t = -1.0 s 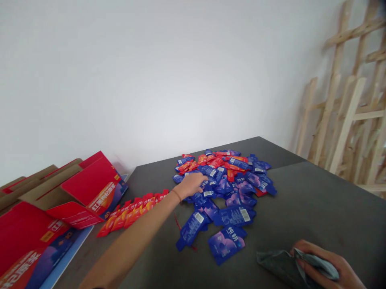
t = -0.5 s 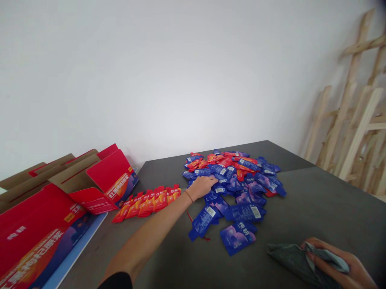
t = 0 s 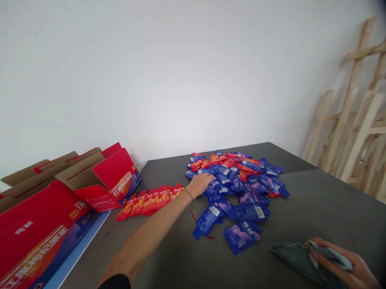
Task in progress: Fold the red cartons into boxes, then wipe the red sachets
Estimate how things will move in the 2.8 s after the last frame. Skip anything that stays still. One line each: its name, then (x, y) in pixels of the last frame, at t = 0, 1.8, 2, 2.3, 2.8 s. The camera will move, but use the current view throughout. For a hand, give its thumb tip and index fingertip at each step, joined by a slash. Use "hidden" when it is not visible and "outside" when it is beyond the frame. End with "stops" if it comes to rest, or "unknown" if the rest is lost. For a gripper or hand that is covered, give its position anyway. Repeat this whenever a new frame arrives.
grey cloth: (309, 261) hidden (254, 225) (175, 241) (177, 227)
blue sachet: (207, 173) (170, 244) (170, 250) (164, 261) (165, 256)
left hand: (208, 182)/(213, 179) (162, 253)/(162, 246) (164, 261)/(161, 257) outside/(165, 282) outside/(169, 283)

